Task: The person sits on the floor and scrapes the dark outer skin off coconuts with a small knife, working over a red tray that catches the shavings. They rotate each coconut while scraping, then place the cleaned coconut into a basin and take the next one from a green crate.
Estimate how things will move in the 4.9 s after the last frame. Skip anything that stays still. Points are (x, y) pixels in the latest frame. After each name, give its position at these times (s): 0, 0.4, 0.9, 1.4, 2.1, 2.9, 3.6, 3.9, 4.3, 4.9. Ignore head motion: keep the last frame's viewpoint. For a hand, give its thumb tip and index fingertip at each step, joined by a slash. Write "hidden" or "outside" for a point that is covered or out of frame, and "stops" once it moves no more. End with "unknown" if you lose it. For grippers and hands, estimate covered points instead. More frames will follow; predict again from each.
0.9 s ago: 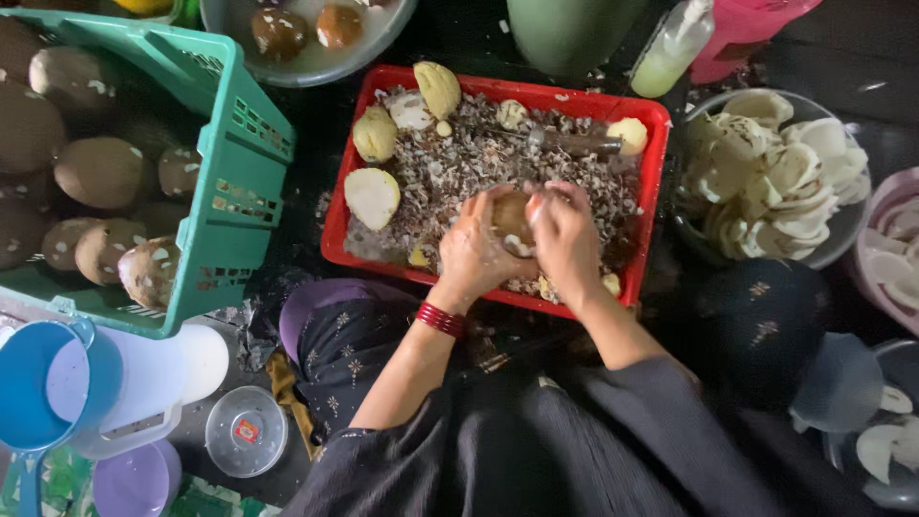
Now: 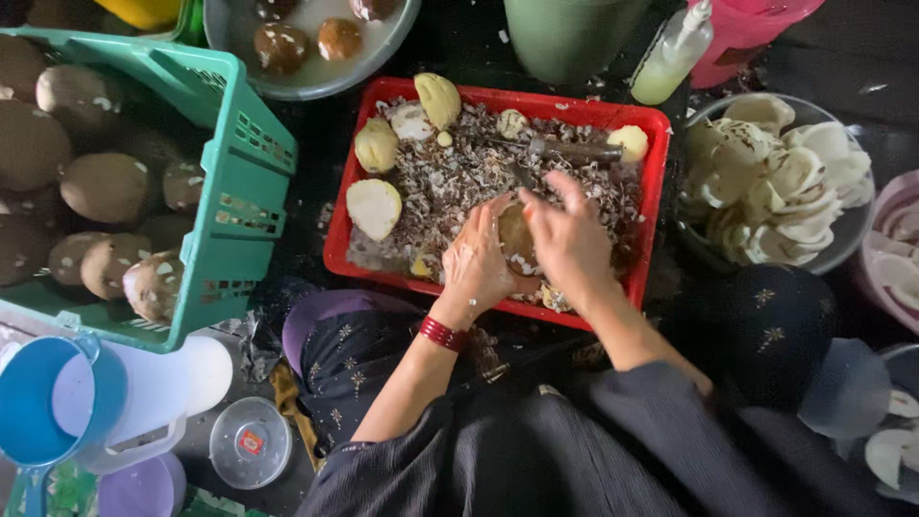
partly peeled coconut: (514, 237) (522, 239) (512, 247) (508, 229) (519, 233) (509, 226) (517, 240) (520, 233) (522, 239) (537, 241)
small dark-handled scraping knife: (528, 181) (541, 180) (511, 205) (474, 241) (554, 179) (474, 234) (554, 191) (573, 171) (546, 185) (545, 184)
left hand: (536, 285)/(505, 194) (534, 286)/(505, 207) (538, 272)/(510, 212) (535, 258)/(504, 200) (524, 277)/(508, 204) (531, 247)/(505, 192) (532, 281)/(511, 202) (540, 272)/(503, 193) (538, 271)/(522, 199) (549, 282)/(523, 212)
right hand: (529, 208)/(530, 196) (534, 217)/(537, 194) (518, 219)/(515, 203) (514, 236)/(517, 232) (550, 190)/(535, 186) (516, 225)/(518, 216) (559, 178)/(532, 182) (565, 188)/(550, 194) (555, 191)/(535, 194) (552, 208)/(551, 203)

